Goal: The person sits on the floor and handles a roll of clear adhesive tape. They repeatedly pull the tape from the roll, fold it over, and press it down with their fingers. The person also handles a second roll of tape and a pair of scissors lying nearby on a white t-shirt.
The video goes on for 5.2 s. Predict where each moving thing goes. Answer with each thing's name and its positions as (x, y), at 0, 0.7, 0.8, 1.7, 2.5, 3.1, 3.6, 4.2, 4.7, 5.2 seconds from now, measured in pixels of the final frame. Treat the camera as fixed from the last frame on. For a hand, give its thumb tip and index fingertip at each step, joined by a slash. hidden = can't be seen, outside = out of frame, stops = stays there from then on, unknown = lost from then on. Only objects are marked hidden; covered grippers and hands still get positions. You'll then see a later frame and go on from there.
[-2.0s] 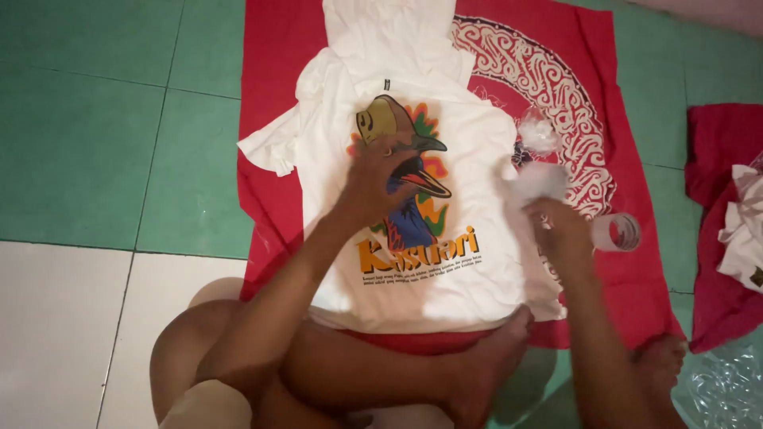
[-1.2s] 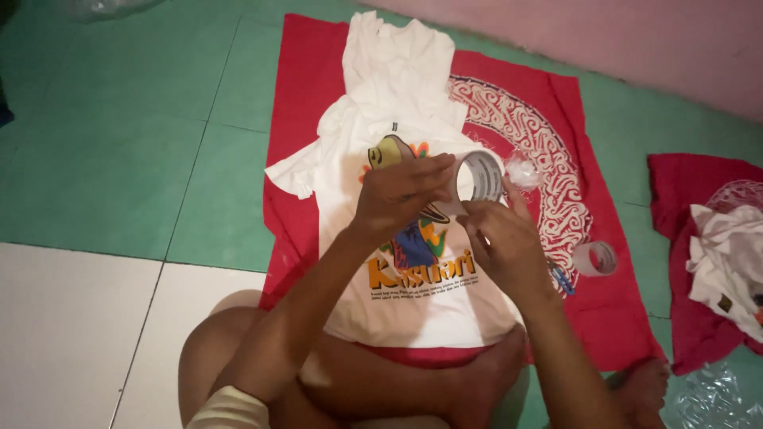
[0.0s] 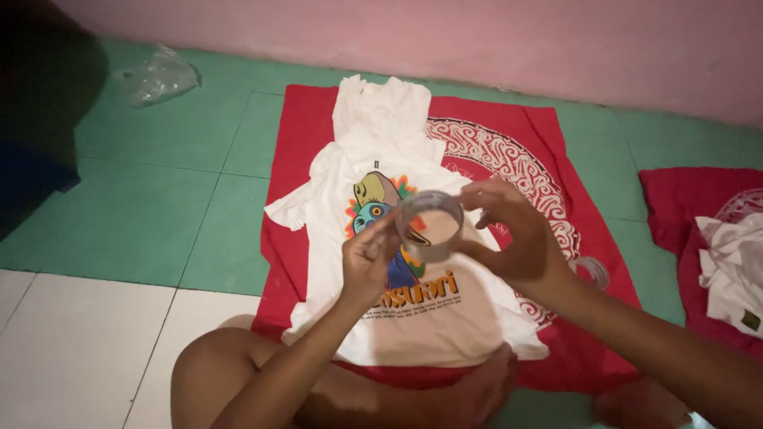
roll of clear tape: (429, 225) (408, 204) (406, 202) (401, 204) (396, 216) (403, 189) (398, 193) (406, 191) (406, 197) (402, 189)
left hand: (402, 232)/(398, 204) (392, 218)/(404, 203) (384, 211)/(406, 190) (403, 237)/(393, 188) (363, 205)/(403, 198) (403, 221)/(371, 181) (379, 220)/(382, 226) (401, 223)/(372, 200) (407, 235)/(378, 197) (389, 217)/(387, 222)
right hand: (446, 243)/(455, 198) (421, 219)/(416, 179) (419, 219)/(414, 179) (428, 215)/(416, 201) (425, 221)/(406, 203) (412, 221)/(402, 215) (406, 228)/(402, 219) (414, 228)/(409, 220) (415, 230)/(411, 224) (406, 230)/(400, 215)

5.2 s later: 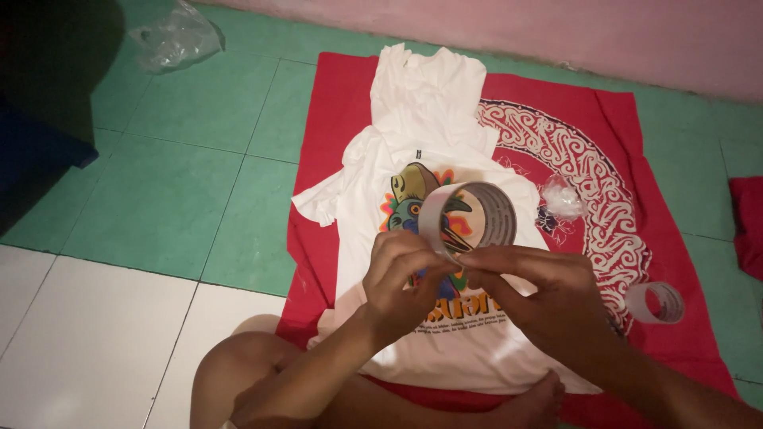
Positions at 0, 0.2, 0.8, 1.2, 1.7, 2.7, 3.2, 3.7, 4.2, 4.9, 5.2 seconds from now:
roll of clear tape: (469, 220) (466, 221) (466, 249) (473, 239) (468, 233) (474, 246) (471, 232) (468, 258) (477, 258) (465, 251) (453, 242)
left hand: (448, 251)/(448, 262) (457, 261)/(436, 245) (441, 258)/(452, 210) (447, 261)/(452, 196) (449, 271)/(438, 203) (444, 256)/(441, 202) (460, 279)/(442, 195) (448, 305)/(444, 220) (444, 268)/(428, 249) (457, 305)/(449, 203) (422, 275)/(442, 190)
right hand: (471, 273)/(465, 255) (473, 272)/(465, 258) (491, 276)/(479, 270) (498, 268)/(498, 197) (503, 262)/(516, 227) (519, 255)/(513, 210) (514, 263)/(511, 228) (521, 281)/(523, 234) (510, 293)/(509, 232) (479, 297)/(476, 218) (496, 251)/(480, 205)

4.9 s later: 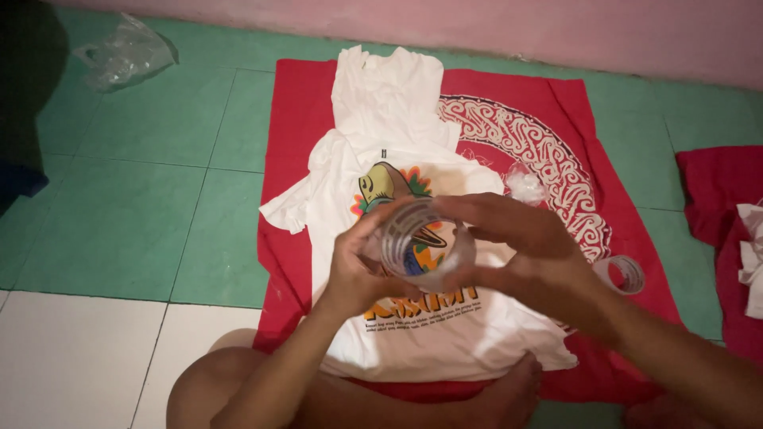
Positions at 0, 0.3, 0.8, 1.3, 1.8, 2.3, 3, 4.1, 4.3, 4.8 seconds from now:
roll of clear tape: (427, 243) (416, 235) (425, 240) (426, 223) (421, 224) (401, 202) (296, 190) stops
roll of clear tape: (619, 275) (619, 275) (619, 275) (619, 275) (619, 275) (619, 275) (619, 267) (417, 229) (421, 215) (442, 219)
left hand: (424, 297)/(410, 199) (385, 271)/(403, 187) (392, 273)/(410, 190) (395, 228)/(405, 211) (407, 265)/(413, 212) (399, 237)/(381, 185) (310, 210)/(273, 198) (375, 257)/(423, 209) (369, 239)/(412, 208) (420, 267)/(401, 220)
right hand: (443, 287)/(434, 210) (456, 240)/(437, 197) (462, 250)/(439, 212) (467, 236)/(446, 206) (459, 242)/(433, 208) (520, 214)/(518, 178) (599, 278)/(607, 282) (437, 272)/(427, 237) (445, 247)/(435, 219) (462, 276)/(442, 194)

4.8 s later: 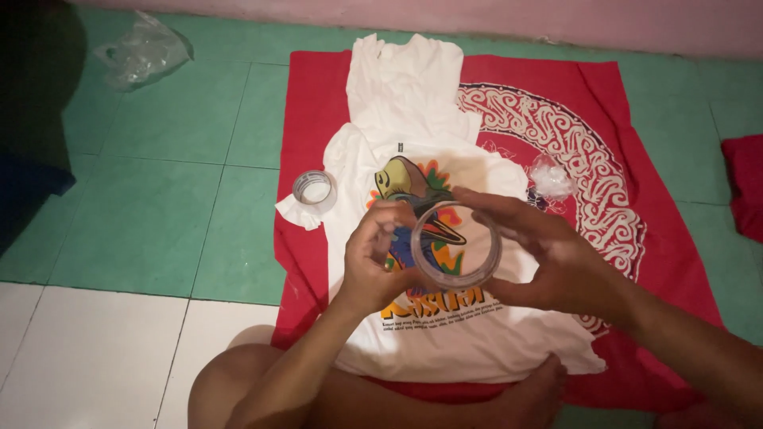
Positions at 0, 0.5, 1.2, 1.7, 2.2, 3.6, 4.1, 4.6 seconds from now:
roll of clear tape: (455, 244) (443, 260) (388, 268) (374, 268) (362, 275) hidden hidden hidden
left hand: (435, 275)/(415, 223) (453, 292)/(426, 237) (451, 287)/(416, 238) (443, 289)/(442, 205) (421, 245)/(447, 211) (369, 221)/(360, 171) (407, 264)/(412, 190) (452, 399)/(457, 332)
right hand: (480, 285)/(458, 197) (484, 304)/(479, 214) (485, 296)/(479, 211) (488, 285)/(488, 219) (469, 282)/(458, 236) (403, 254)/(404, 176) (441, 277)/(468, 190) (497, 356)/(494, 253)

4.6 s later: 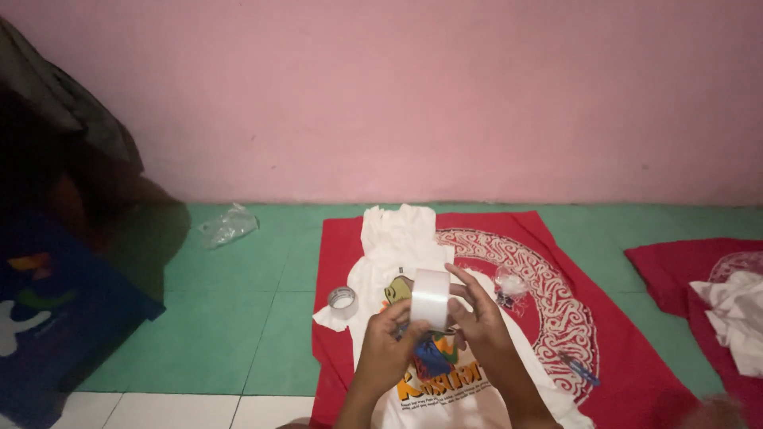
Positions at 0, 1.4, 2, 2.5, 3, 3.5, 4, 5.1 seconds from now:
roll of clear tape: (430, 299) (448, 349) (449, 329) (445, 341) (450, 340) (460, 340) (460, 341) (432, 312)
left hand: (430, 319)/(433, 300) (420, 330)/(427, 337) (457, 336)/(432, 290) (430, 336)/(424, 305) (447, 348)/(426, 301) (444, 350)/(436, 305) (448, 367)/(444, 315) (423, 337)/(424, 328)
right hand: (449, 299)/(447, 265) (468, 359)/(456, 341) (465, 359)/(476, 339) (462, 362)/(479, 352) (466, 367)/(480, 350) (475, 367)/(487, 347) (478, 353)/(486, 343) (492, 326)/(482, 312)

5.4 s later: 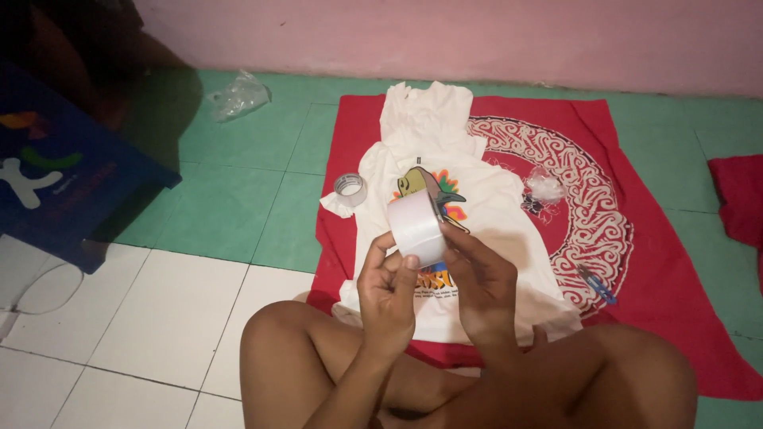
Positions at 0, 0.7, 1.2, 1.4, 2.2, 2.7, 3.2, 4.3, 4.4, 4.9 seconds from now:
roll of clear tape: (418, 229) (426, 236) (426, 234) (424, 236) (416, 234) (422, 237) (420, 237) (419, 243) (418, 241) (429, 245)
left hand: (413, 256)/(410, 235) (429, 272)/(428, 252) (429, 270)/(426, 250) (428, 272)/(423, 252) (421, 262)/(412, 243) (428, 261)/(425, 248) (418, 262)/(415, 241) (423, 270)/(417, 250) (424, 269)/(421, 251) (416, 268)/(420, 252)
right hand: (446, 251)/(442, 227) (453, 254)/(441, 236) (456, 260)/(442, 234) (450, 266)/(446, 238) (456, 251)/(448, 235) (470, 252)/(458, 235) (455, 254)/(455, 247) (461, 254)/(454, 252) (460, 252)/(455, 251) (466, 268)/(456, 244)

